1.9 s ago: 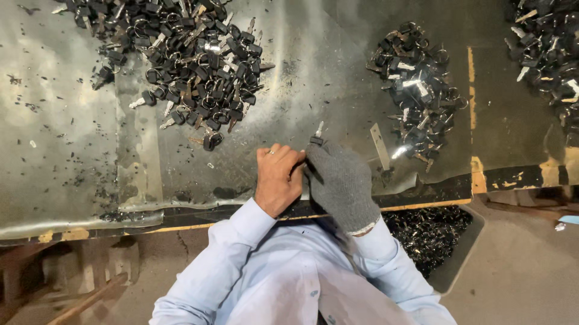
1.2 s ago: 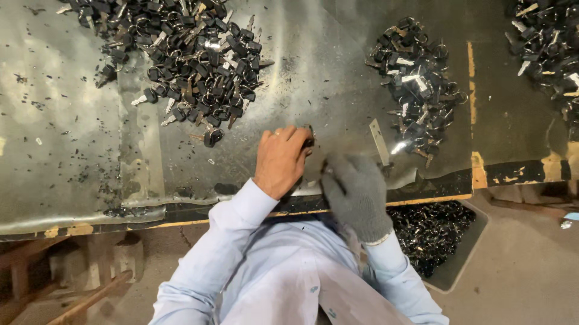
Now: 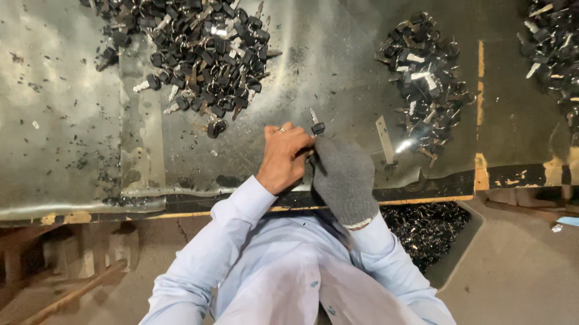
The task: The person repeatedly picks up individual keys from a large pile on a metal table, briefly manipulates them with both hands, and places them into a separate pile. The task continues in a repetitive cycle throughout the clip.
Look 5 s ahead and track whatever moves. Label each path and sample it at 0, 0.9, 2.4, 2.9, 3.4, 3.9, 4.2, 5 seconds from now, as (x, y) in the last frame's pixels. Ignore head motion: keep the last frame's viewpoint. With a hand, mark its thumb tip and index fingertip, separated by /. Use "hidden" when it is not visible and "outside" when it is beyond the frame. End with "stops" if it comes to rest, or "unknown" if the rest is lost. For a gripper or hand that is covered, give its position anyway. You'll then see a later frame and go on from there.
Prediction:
black-headed keys on a ring: hidden hidden hidden hidden (353, 119) (326, 158) (321, 139) (314, 136)
left hand: (307, 151)/(312, 144) (304, 158)/(306, 128) (299, 171)/(303, 142) (373, 65)/(408, 39) (339, 120)/(349, 101) (330, 175)/(338, 156) (311, 154)/(313, 141) (305, 154)/(309, 146)
right hand: (313, 157)/(316, 143) (315, 158)/(318, 144) (317, 164)/(319, 149) (354, 176)/(377, 145) (341, 178)/(362, 152) (344, 163)/(358, 134) (329, 178)/(339, 159) (321, 162)/(327, 145)

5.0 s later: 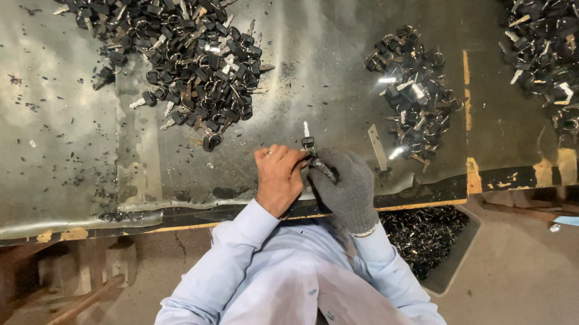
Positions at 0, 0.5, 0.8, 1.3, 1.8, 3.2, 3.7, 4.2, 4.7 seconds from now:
black-headed keys on a ring: (308, 145) (309, 141) (309, 140) (312, 144) (300, 149) (305, 187) (304, 144) (300, 147) (304, 143)
left hand: (299, 163)/(304, 155) (300, 163)/(305, 157) (293, 155)/(292, 125) (298, 164)/(294, 139) (290, 168)/(291, 147) (308, 203)/(290, 176) (295, 157)/(292, 144) (288, 167)/(289, 162) (285, 168)/(291, 164)
right hand: (315, 171)/(320, 153) (309, 165)/(309, 155) (319, 186)/(321, 166) (308, 167)/(309, 155) (303, 179)/(304, 164) (311, 195)/(325, 152) (318, 172)/(325, 142) (297, 171)/(300, 154) (297, 167)/(297, 153)

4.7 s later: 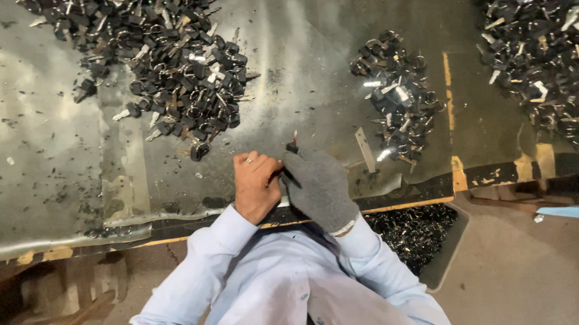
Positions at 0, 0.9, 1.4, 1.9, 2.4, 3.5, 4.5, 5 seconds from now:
black-headed keys on a ring: hidden (342, 119) (307, 204) (301, 154) (300, 149) (307, 175) (303, 148) (304, 145)
left hand: (275, 174)/(280, 169) (335, 130)/(344, 109) (295, 211)/(299, 202) (290, 171)/(290, 165) (284, 167)/(286, 160) (300, 187)/(310, 171) (285, 169)/(291, 162) (286, 164)/(292, 158)
right hand: (286, 173)/(285, 159) (326, 189)/(351, 159) (313, 203)/(317, 171) (307, 182)/(313, 159) (299, 171)/(302, 156) (328, 168)/(343, 142) (299, 170)/(298, 157) (298, 168)/(298, 155)

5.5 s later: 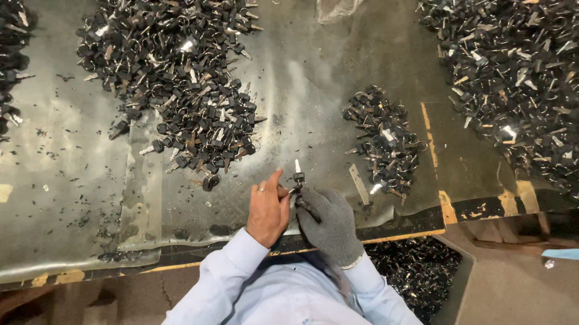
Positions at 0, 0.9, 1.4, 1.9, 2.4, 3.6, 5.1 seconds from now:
black-headed keys on a ring: (299, 181) (284, 196) (270, 188) (257, 179) (243, 170) stops
black-headed keys on a ring: hidden hidden hidden (347, 133) (315, 211) (300, 184) (297, 178)
left hand: (289, 193)/(281, 164) (283, 207)/(283, 183) (257, 136)/(255, 132) (346, 126)/(357, 116) (298, 222)/(308, 213) (290, 203)/(293, 194) (289, 199)/(293, 193)
right hand: (303, 206)/(305, 188) (291, 212)/(290, 197) (347, 231)/(368, 200) (333, 230)/(352, 202) (325, 212)/(331, 186) (303, 202)/(307, 190) (300, 201)/(300, 193)

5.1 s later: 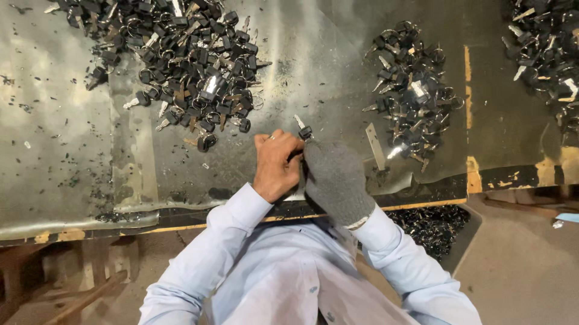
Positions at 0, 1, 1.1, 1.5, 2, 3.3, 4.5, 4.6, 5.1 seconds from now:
black-headed keys on a ring: (305, 135) (306, 139) (307, 138) (297, 146) (296, 147) (306, 147) hidden hidden hidden
left hand: (296, 157)/(300, 151) (296, 164)/(296, 144) (296, 164)/(296, 144) (281, 165)/(281, 145) (285, 173)/(284, 151) (294, 164)/(301, 150) (377, 109)/(405, 67) (380, 101)/(414, 63) (308, 210)/(299, 192)
right hand: (307, 161)/(308, 152) (307, 168)/(308, 153) (308, 165)/(308, 151) (299, 184)/(302, 168) (295, 173)/(294, 158) (324, 152)/(345, 123) (340, 189)/(366, 167) (331, 197)/(359, 168) (313, 212)/(318, 189)

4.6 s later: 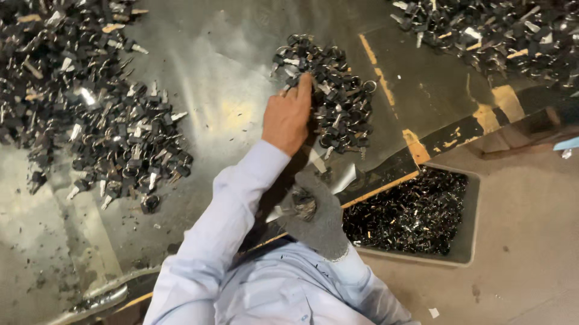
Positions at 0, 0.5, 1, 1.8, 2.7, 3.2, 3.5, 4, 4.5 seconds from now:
black-headed keys on a ring: hidden (245, 241) (264, 202) (237, 144) (259, 203) (249, 177) (245, 174) (245, 171) (242, 167)
left hand: (301, 110)/(310, 69) (262, 234)/(245, 220) (258, 223)/(271, 199) (241, 160)/(245, 146) (256, 219)/(260, 201) (240, 198)/(239, 191) (240, 200)/(242, 193) (237, 194)/(238, 186) (238, 191)/(238, 184)
right hand: (284, 212)/(299, 177) (266, 234)/(262, 211) (272, 197)/(274, 173) (265, 203)/(268, 177) (266, 203)/(269, 178) (254, 200)/(254, 181) (244, 200)/(237, 184) (242, 195)/(236, 179) (239, 194)/(234, 180)

